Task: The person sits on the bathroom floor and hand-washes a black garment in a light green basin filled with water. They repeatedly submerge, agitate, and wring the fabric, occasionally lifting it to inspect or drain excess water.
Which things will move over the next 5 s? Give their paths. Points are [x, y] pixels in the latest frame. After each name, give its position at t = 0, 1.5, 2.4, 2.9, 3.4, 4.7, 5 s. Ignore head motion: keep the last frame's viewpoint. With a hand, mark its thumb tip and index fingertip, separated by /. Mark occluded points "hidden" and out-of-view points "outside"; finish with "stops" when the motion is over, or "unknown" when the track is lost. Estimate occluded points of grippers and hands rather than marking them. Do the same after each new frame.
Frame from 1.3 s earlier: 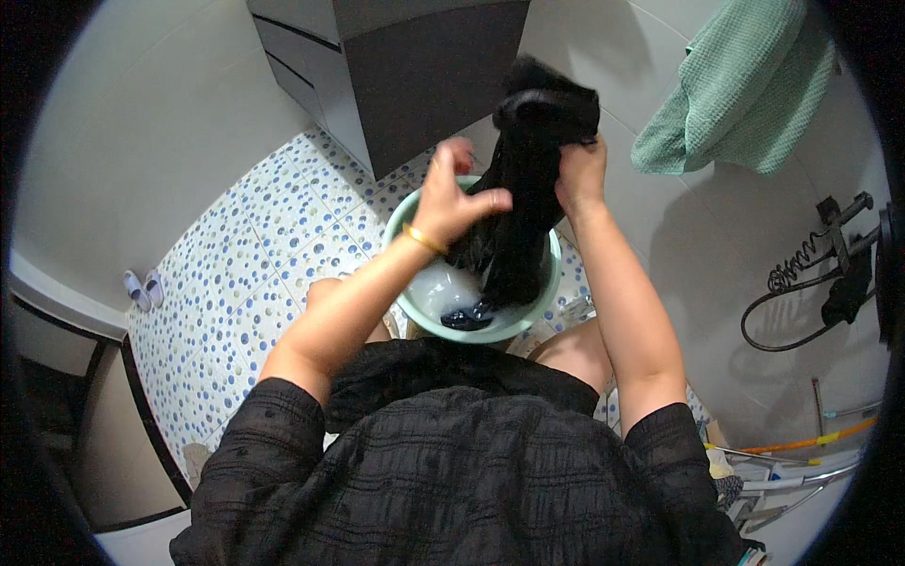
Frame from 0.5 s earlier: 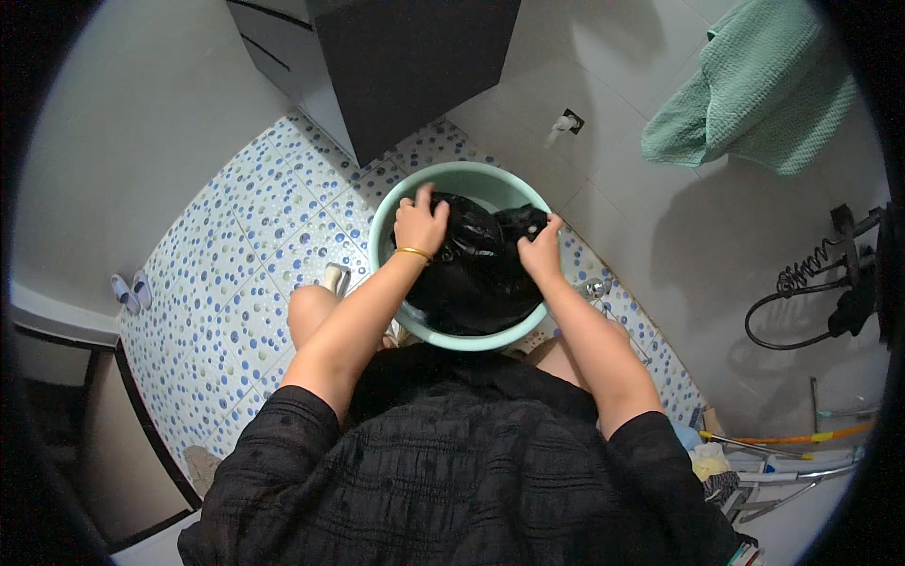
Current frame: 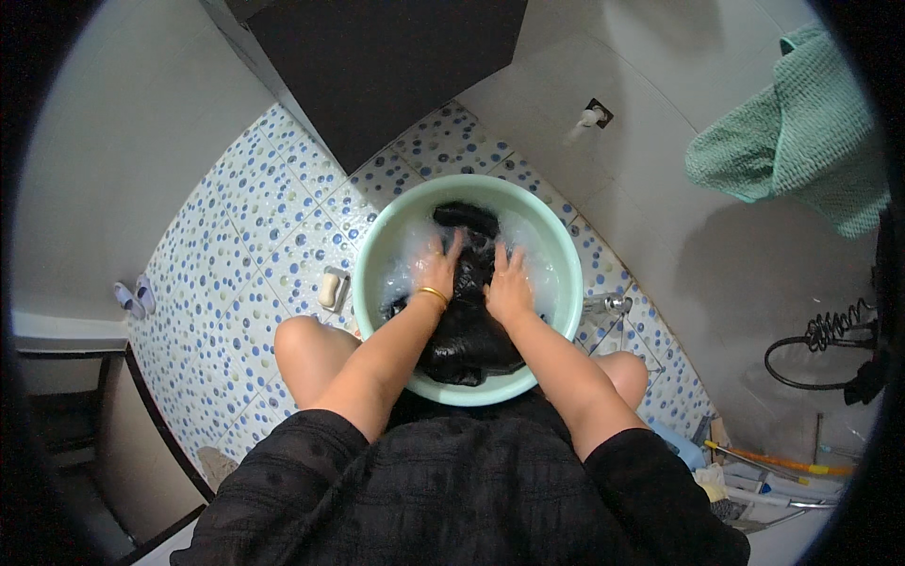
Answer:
black button-up shirt: [467, 311] [483, 298] [477, 289] [503, 283] [493, 266] [469, 317] [475, 307]
left hand: [448, 261]/[460, 231] [474, 252]/[476, 233] [472, 223]/[460, 227] [472, 311]/[469, 236] [426, 222]/[426, 200] [452, 219]/[462, 224] [464, 236]/[463, 247]
right hand: [486, 287]/[503, 244] [529, 245]/[528, 225] [496, 298]/[527, 194] [566, 218]/[569, 199] [558, 220]/[570, 189] [455, 251]/[464, 250] [477, 232]/[487, 236]

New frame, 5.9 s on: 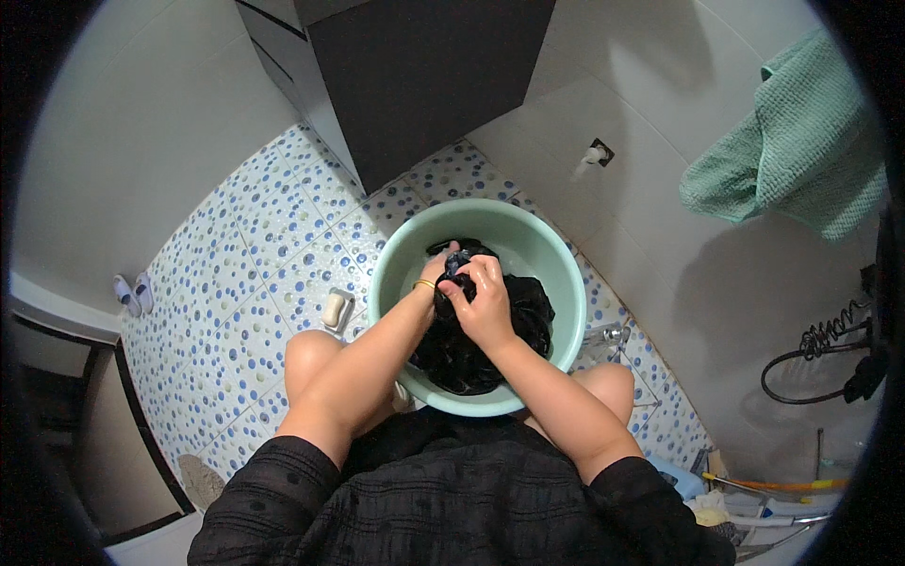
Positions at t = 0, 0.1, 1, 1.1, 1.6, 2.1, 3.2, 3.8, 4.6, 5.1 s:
black button-up shirt: [474, 325] [482, 328] [473, 300] [480, 297] [495, 321] [476, 323] [491, 322] [470, 338] [477, 306] [481, 328]
left hand: [461, 250]/[466, 258] [476, 254]/[483, 261] [457, 225]/[467, 207] [448, 217]/[454, 203] [503, 250]/[505, 262] [454, 270]/[449, 263] [494, 265]/[489, 274] [460, 280]/[463, 270] [444, 236]/[447, 232] [489, 264]/[478, 266]
right hand: [455, 278]/[467, 273] [474, 274]/[487, 273] [509, 301]/[526, 256] [541, 278]/[548, 248] [518, 243]/[529, 248] [482, 294]/[493, 276] [522, 253]/[527, 262] [470, 309]/[479, 272] [527, 280]/[538, 242] [495, 260]/[501, 267]

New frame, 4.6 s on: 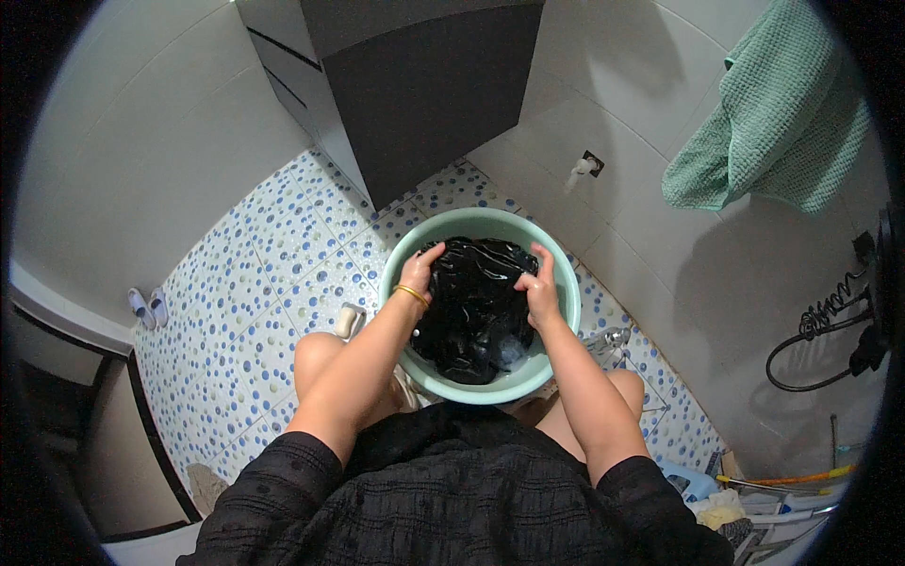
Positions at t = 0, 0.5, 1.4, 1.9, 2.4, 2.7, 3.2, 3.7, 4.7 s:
black button-up shirt: [475, 308] [480, 330] [471, 346] [473, 306] [481, 330] [485, 325] [473, 344] [473, 324] [480, 334]
left hand: [442, 245]/[445, 242] [485, 270]/[476, 274] [463, 284]/[458, 272] [434, 222]/[446, 233] [483, 256]/[494, 264] [487, 262]/[478, 273] [467, 297]/[464, 264] [457, 243]/[472, 254] [471, 320]/[465, 274]
right hand: [520, 282]/[529, 246] [489, 264]/[495, 271] [484, 289]/[491, 273] [508, 276]/[521, 259] [473, 276]/[484, 279] [519, 257]/[528, 263] [479, 298]/[489, 270] [455, 285]/[462, 272] [471, 339]/[472, 282]

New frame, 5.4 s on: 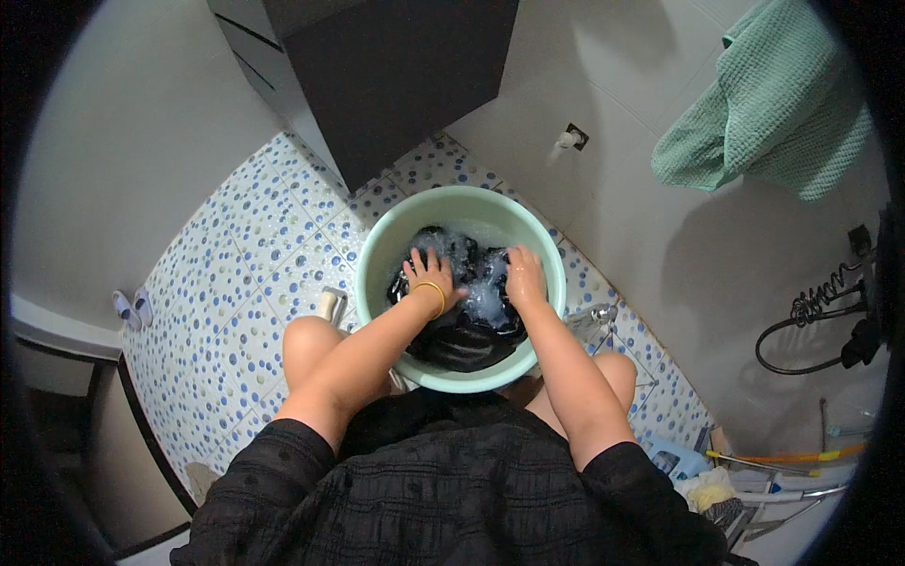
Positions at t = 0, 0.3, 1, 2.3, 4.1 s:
black button-up shirt: [464, 304] [454, 292] [461, 312] [473, 309] [485, 264]
left hand: [462, 292]/[445, 261] [501, 317]/[482, 280] [483, 291]/[469, 242] [434, 334]/[459, 283] [528, 186]/[509, 123]
right hand: [502, 268]/[505, 252] [507, 289]/[517, 279] [502, 247]/[500, 250] [518, 303]/[524, 270] [529, 101]/[525, 77]

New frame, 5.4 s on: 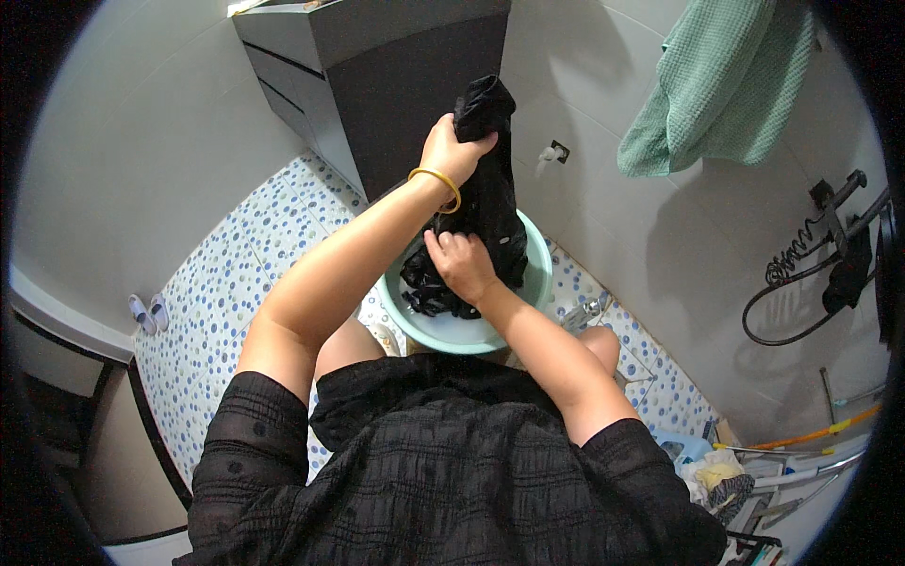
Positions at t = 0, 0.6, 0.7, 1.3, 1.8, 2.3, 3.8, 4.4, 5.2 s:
black button-up shirt: [481, 209] [480, 207] [481, 208] [465, 213] [484, 210] [486, 151] [495, 127] [536, 200] [582, 146]
left hand: [495, 136]/[474, 125] [489, 132]/[471, 124] [493, 133]/[475, 125] [483, 141]/[469, 125] [461, 166]/[454, 108] [433, 36]/[428, 33] [482, 202]/[449, 162] [452, 239]/[427, 208] [422, 259]/[420, 260]
right hand: [444, 250]/[438, 234] [450, 253]/[451, 258] [463, 247]/[463, 248] [486, 256]/[482, 263] [551, 154]/[545, 146] [584, 38]/[576, 43] outside [657, 106]/[639, 94] outside

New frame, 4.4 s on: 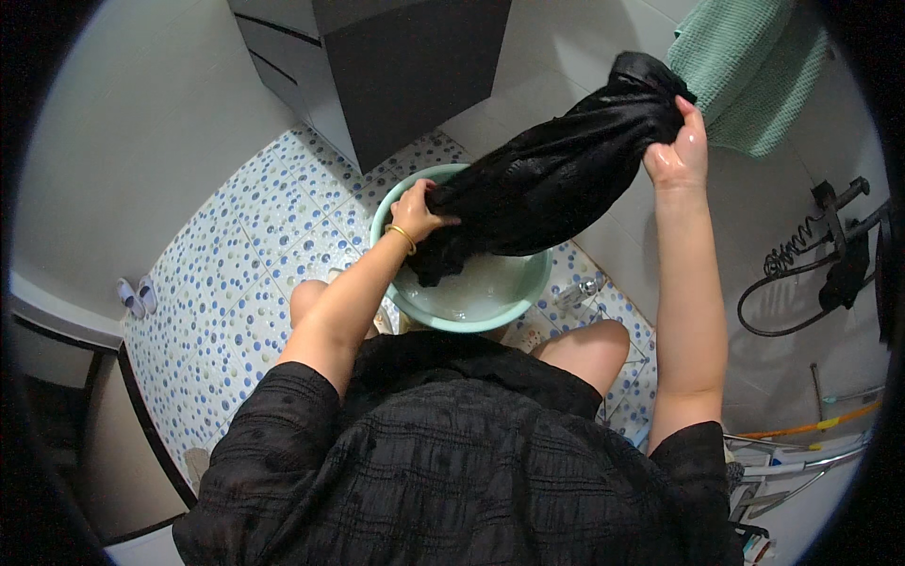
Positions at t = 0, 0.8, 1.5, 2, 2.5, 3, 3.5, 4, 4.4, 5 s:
black button-up shirt: [544, 177] [591, 126] [589, 142] [587, 121] [535, 106] [502, 176] [485, 162] [491, 175] [512, 200] [482, 195]
left hand: [452, 214]/[426, 182] [420, 235]/[419, 235] [438, 237]/[440, 241] [485, 241]/[480, 204] [541, 231]/[464, 151] [424, 130]/[445, 122] [470, 116]/[491, 104] [466, 171]/[474, 153] [434, 240]/[434, 208] [436, 164]/[458, 166]
right hand: [676, 92]/[657, 78] outside outside outside outside [643, 192]/[630, 182] [489, 258]/[557, 186] [552, 187]/[542, 167] [568, 199]/[554, 181] [533, 222]/[512, 202]

